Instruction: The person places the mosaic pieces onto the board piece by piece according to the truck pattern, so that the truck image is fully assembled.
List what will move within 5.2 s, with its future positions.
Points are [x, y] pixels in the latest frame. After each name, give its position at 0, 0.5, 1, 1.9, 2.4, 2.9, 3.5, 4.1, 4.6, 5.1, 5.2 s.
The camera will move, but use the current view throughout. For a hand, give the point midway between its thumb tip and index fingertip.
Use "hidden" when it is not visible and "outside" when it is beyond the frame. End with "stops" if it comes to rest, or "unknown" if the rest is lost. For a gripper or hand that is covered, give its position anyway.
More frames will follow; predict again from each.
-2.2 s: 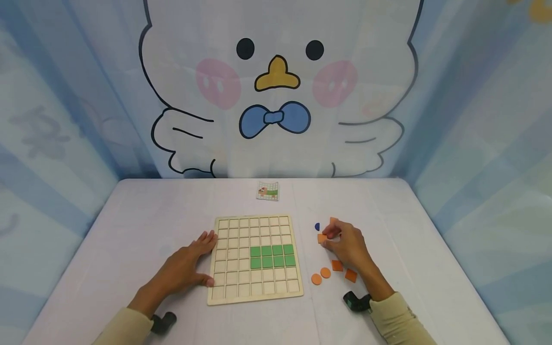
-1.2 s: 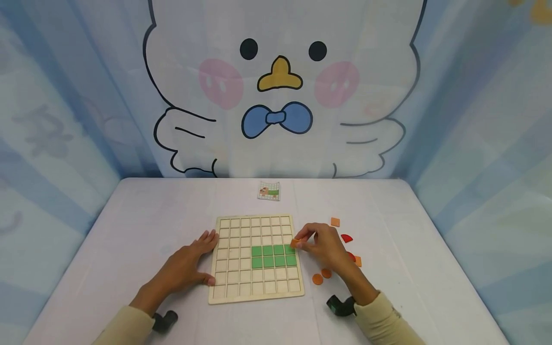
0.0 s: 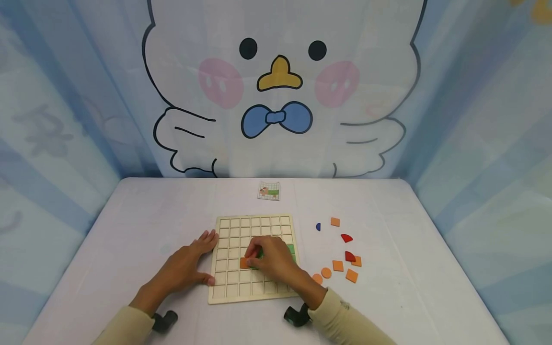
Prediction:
orange square tile: [336, 221] [336, 221] [336, 221] [335, 222] [335, 222] [335, 223] [326, 230] [301, 234] [277, 241] [253, 247] [250, 248]
right hand: [248, 259] [251, 257] [282, 241] [325, 223] [333, 220] [336, 223] [326, 229] [303, 234] [278, 239] [256, 246] [252, 246]

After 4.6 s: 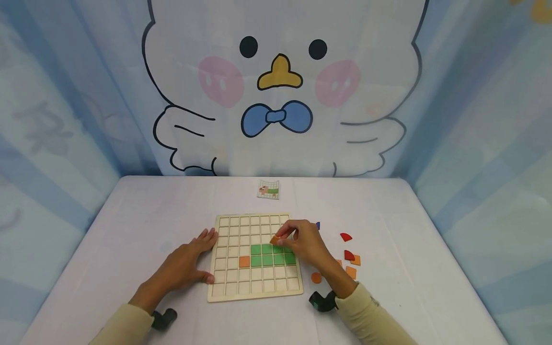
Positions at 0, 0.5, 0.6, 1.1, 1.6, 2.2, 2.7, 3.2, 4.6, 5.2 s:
orange square tile: [276, 240] [252, 246] [249, 247] [244, 250] stops
orange square tile: [339, 263] [339, 263] [339, 263] [339, 263] [339, 263] hidden hidden [336, 264] [281, 245] [254, 238]
right hand: [278, 238] [255, 245] [251, 245] [245, 246] [256, 242] [301, 240] [330, 254] [335, 262] [282, 241] [254, 236]

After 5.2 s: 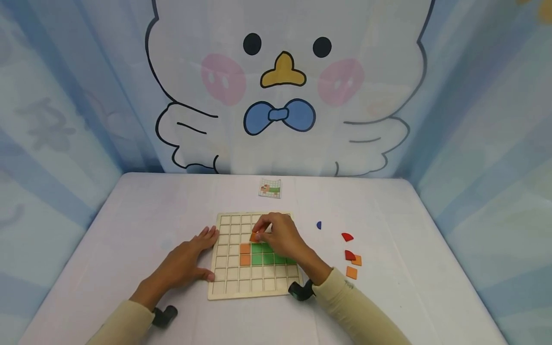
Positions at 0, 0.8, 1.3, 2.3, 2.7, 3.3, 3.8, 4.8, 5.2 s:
red quarter-circle tile: [349, 255] [349, 255] [349, 255] [349, 255] [345, 253] [325, 249] [294, 238] [238, 237] [234, 238]
right hand: [255, 234] [247, 236] [274, 233] [344, 244] [346, 253] [326, 246] [296, 236] [240, 233] [236, 235]

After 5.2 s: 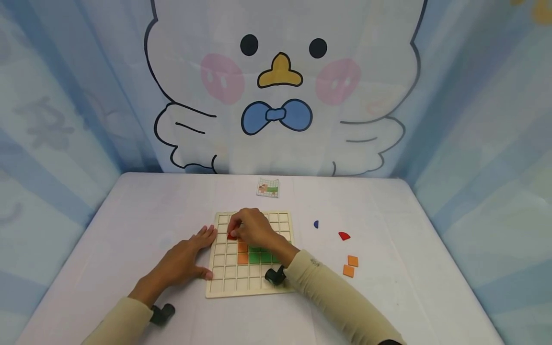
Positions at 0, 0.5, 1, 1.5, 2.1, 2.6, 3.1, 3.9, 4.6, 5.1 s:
red quarter-circle tile: [344, 236] [344, 236] [344, 236] [344, 236] [342, 235] [343, 234] [315, 233] [247, 237] [222, 245] [219, 249]
right hand: [233, 233] [233, 236] [245, 229] [286, 227] [338, 231] [341, 235] [317, 233] [251, 236] [224, 240] [222, 245]

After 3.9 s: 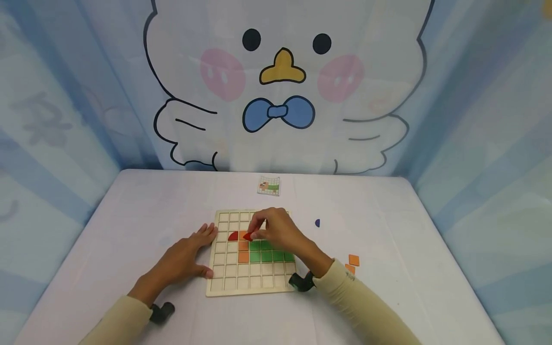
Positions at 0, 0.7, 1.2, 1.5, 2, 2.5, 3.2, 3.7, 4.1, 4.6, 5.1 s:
red quarter-circle tile: [248, 237] [222, 244] stops
small blue semicircle tile: [317, 223] [317, 223] [317, 223] [317, 223] [317, 223] hidden hidden [295, 225] [269, 232] [237, 242] [230, 246]
right hand: [252, 235] [225, 239] [222, 244] [222, 244] [258, 223] [303, 215] [315, 221] [297, 225] [271, 232] [240, 240] [232, 244]

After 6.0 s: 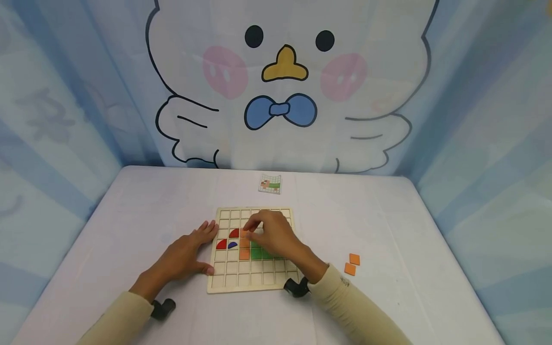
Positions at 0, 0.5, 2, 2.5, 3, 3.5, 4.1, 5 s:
orange square tile: [354, 259] [354, 259] [352, 260] [319, 248] [283, 245] [251, 247] [234, 252] [233, 255]
right hand: [248, 232] [293, 236] [349, 257] [319, 247] [283, 244] [252, 246] [234, 249] [263, 246]

